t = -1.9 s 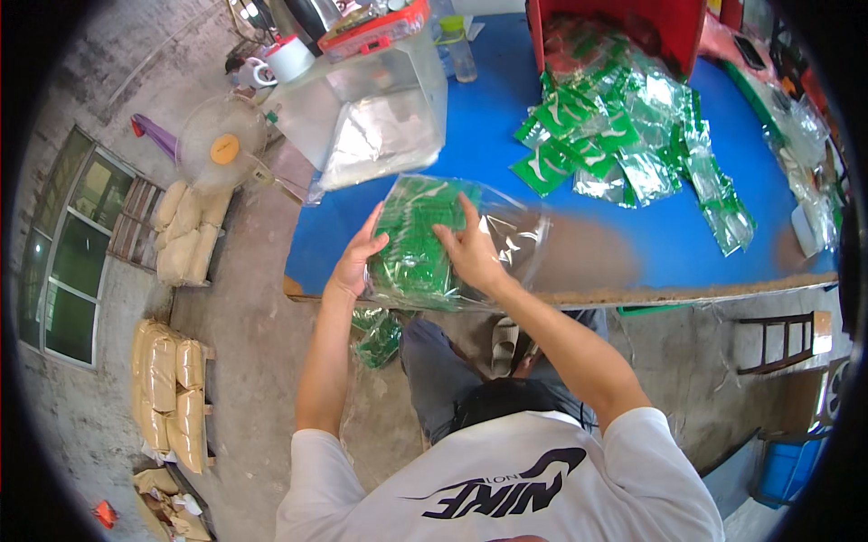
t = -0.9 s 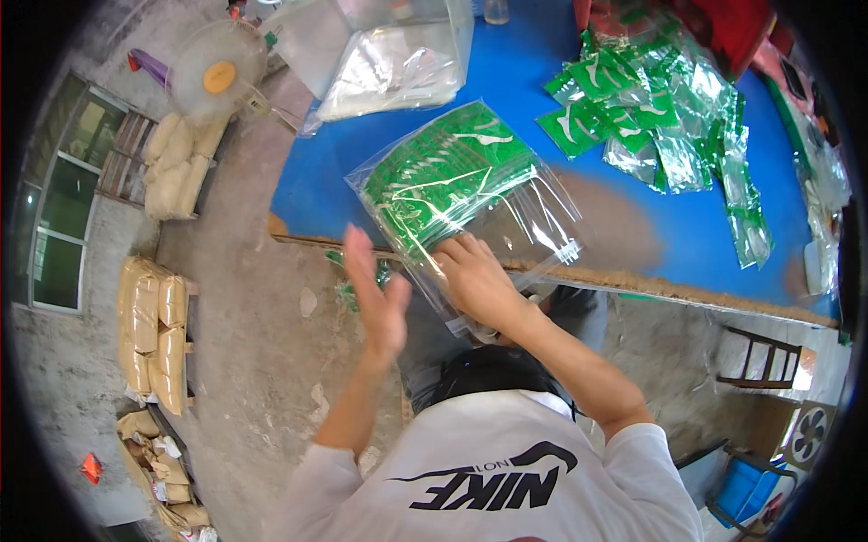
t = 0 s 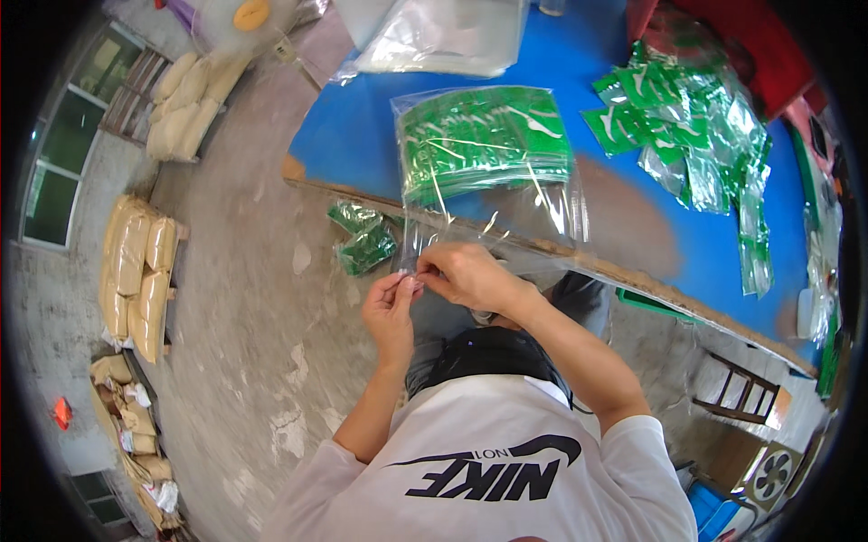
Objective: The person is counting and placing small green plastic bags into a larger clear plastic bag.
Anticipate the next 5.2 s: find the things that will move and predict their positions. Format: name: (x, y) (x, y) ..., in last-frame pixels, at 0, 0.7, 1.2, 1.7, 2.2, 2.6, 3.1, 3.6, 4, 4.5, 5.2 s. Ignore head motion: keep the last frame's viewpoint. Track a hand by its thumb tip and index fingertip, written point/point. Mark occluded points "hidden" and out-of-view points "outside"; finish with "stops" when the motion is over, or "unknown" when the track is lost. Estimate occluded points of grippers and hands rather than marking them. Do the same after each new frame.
clear bag filled with green pouches: (484, 160) (497, 164) (501, 162) (503, 162) (500, 95) (500, 135) (505, 119) (495, 148) (493, 197) (485, 193) (394, 280)
left hand: (407, 280)/(402, 273) (445, 122)/(412, 107) (387, 219)/(398, 201) (430, 240)/(430, 237) (343, 17)/(352, 22) (360, 80)/(377, 75) (345, 51)/(367, 51) (360, 103)/(375, 112) (389, 174)/(388, 203) (483, 149)/(439, 107) (355, 271)/(385, 257)
right hand: (425, 277)/(427, 268) (680, 397)/(678, 404) (604, 260)/(599, 241) (605, 221)/(605, 214) (652, 26)/(646, 31) (637, 87)/(631, 92) (667, 68)/(658, 75) (620, 112)/(611, 133) (599, 200)/(586, 229) (516, 155)/(536, 136) (528, 185)/(539, 140)

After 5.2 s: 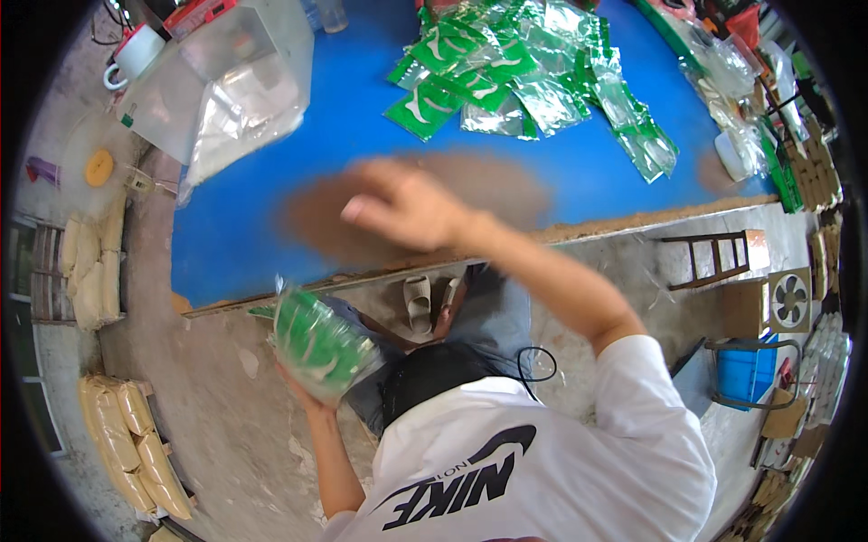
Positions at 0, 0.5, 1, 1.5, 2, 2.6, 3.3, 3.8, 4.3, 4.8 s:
clear bag filled with green pouches: (320, 344) (251, 331) stops
stack of small green pouches: hidden hidden (366, 251) (368, 273) (358, 308) (372, 273) (338, 294) (350, 296) (335, 293) (329, 305)
small green pouch: hidden hidden hidden hidden hidden hidden hidden (405, 164) (412, 170) (367, 204)
left hand: (275, 358)/(296, 332) (262, 361)/(287, 351) (402, 330)/(410, 317) (382, 288)/(379, 276) (375, 327)/(368, 304) (379, 302)/(382, 281) (357, 303)/(354, 286) (363, 316)/(360, 294) (343, 314)/(332, 293) (330, 334)/(330, 307)
right hand: (354, 218)/(352, 165) (427, 146)/(443, 93) (396, 282)/(392, 265) (433, 180)/(450, 135) (371, 281)/(363, 234) (397, 253)/(410, 227) (388, 215)/(377, 185) (429, 273)/(413, 217) (385, 228)/(404, 189) (389, 234)/(392, 220)

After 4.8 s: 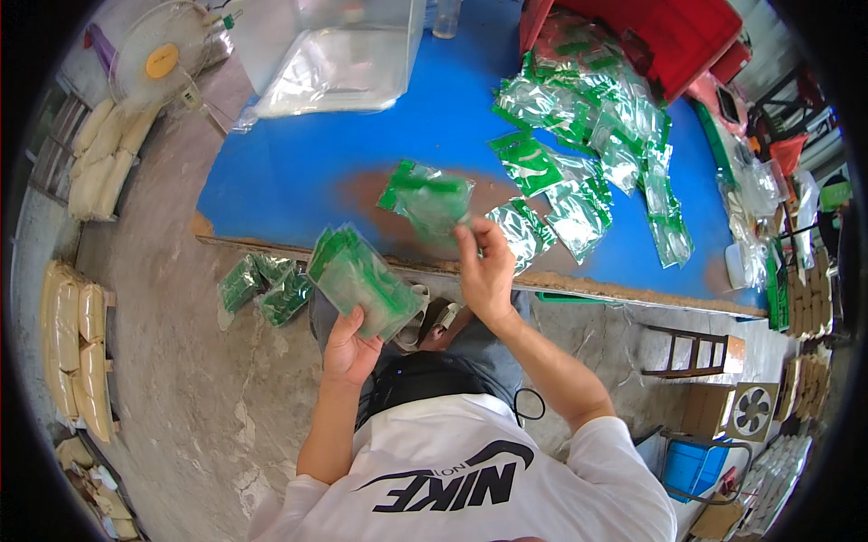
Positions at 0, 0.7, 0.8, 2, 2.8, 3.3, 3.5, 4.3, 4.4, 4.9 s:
stack of small green pouches: (362, 282) (359, 288) (380, 281) (375, 283) (443, 275) (417, 272) (416, 263) (400, 279) (391, 281) (375, 271)
small green pouch: (434, 203) (564, 303) hidden hidden hidden hidden hidden hidden hidden hidden
small green pouch: (525, 163) (525, 163) (525, 163) (465, 196) hidden hidden hidden hidden hidden hidden
small green pouch: hidden hidden hidden (583, 220) (583, 220) (575, 194) hidden hidden hidden hidden
small green pouch: hidden hidden hidden hidden hidden hidden hidden (537, 122) (515, 149) (513, 189)
left hand: (356, 308)/(359, 284) (354, 312)/(353, 287) (382, 306)/(380, 284) (383, 310)/(378, 284) (442, 308)/(440, 282) (416, 303)/(418, 279) (417, 300)/(415, 276) (395, 319)/(392, 286) (389, 318)/(390, 285) (381, 300)/(378, 273)
right hand: (449, 236)/(455, 225) (556, 316)/(550, 311) (524, 323)/(520, 315) (456, 272)/(475, 212) (507, 262)/(520, 232) (515, 214)/(546, 197) (468, 243)/(472, 230) (499, 122)/(507, 105) (464, 150)/(485, 134) (447, 242)/(461, 225)

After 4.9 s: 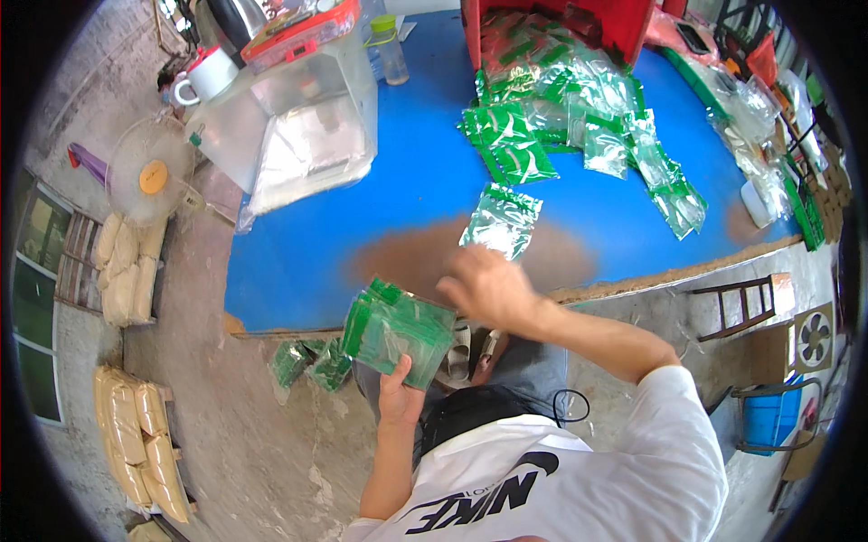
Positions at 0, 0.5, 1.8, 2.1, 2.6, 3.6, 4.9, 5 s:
stack of small green pouches: (397, 332) (399, 342) (401, 352) (418, 334) (415, 327) (403, 346) (410, 336) (413, 332)
small green pouch: (518, 160) (494, 195) hidden hidden hidden hidden hidden hidden
small green pouch: hidden hidden (462, 240) (456, 261) hidden hidden hidden hidden
left hand: (409, 358)/(402, 333) (411, 376)/(407, 341) (410, 387)/(411, 345) (419, 373)/(419, 344) (415, 363)/(413, 337) (400, 376)/(399, 343) (410, 381)/(416, 345) (412, 379)/(417, 345)
right hand: (452, 291)/(461, 271) (493, 251)/(498, 197) (474, 310)/(464, 289) (458, 258)/(442, 241) (504, 247)/(493, 230) (474, 224)/(491, 181) (485, 247)/(493, 207) (474, 300)/(467, 267)

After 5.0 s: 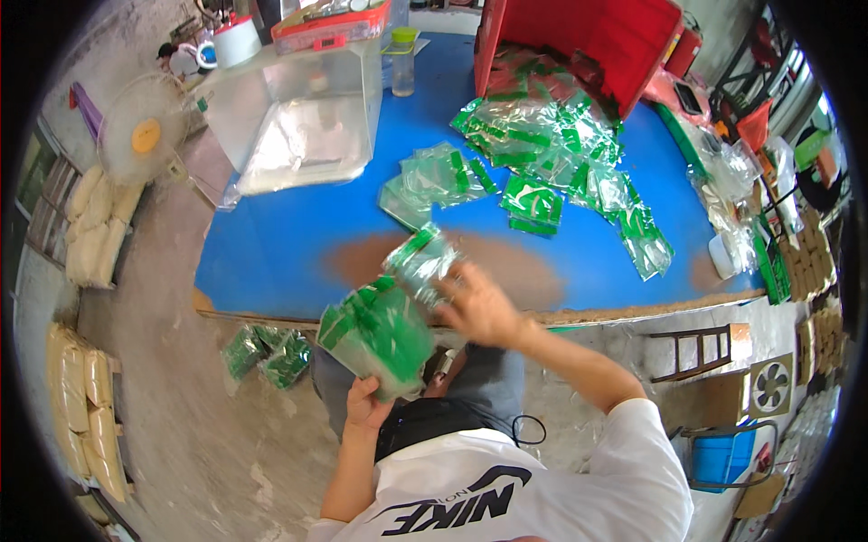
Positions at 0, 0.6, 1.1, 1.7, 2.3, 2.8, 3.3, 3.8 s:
stack of small green pouches: (377, 336) (365, 350) (376, 335) (352, 337) (337, 328) (323, 340) (340, 342) (337, 335)
small green pouch: (532, 205) (472, 273) hidden hidden hidden hidden hidden hidden
small green pouch: (404, 203) (404, 203) (404, 203) (404, 203) (404, 203) (404, 203) (426, 245) (355, 335)
left hand: (372, 382)/(379, 349) (350, 395)/(358, 361) (363, 382)/(379, 351) (350, 385)/(352, 353) (331, 375)/(336, 346) (327, 372)/(331, 348) (348, 371)/(340, 346) (370, 360)/(352, 340)
right hand: (441, 310)/(438, 279) (449, 331)/(456, 269) (434, 324)/(432, 309) (399, 180)/(420, 155) (373, 271)/(369, 243) (363, 365)/(338, 356) (397, 241)/(410, 205) (366, 295)/(385, 298)

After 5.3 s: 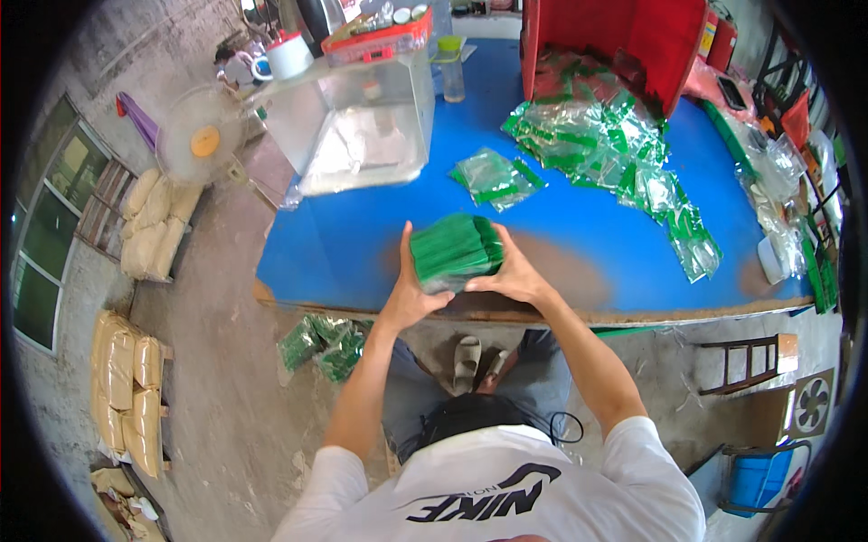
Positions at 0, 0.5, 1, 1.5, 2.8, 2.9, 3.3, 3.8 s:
stack of small green pouches: (454, 252) (439, 266) (441, 279) (563, 281) (553, 278) (553, 273) (534, 273) (538, 278)
large clear plastic bag: hidden hidden hidden (368, 153) (384, 234) (384, 228) (395, 237) (406, 237)
left hand: (447, 293)/(404, 227) (455, 298)/(429, 243) (387, 260)/(396, 237) (382, 171)/(374, 174) (395, 255)/(391, 243) (404, 253)/(398, 243) (422, 252)/(420, 251) (421, 260)/(420, 259)
right hand: (465, 286)/(478, 223) (453, 315)/(449, 216) (436, 300)/(447, 258) (592, 274)/(567, 267) (585, 268)/(559, 260) (581, 266)/(559, 258) (547, 260)/(540, 245) (549, 265)/(545, 247)

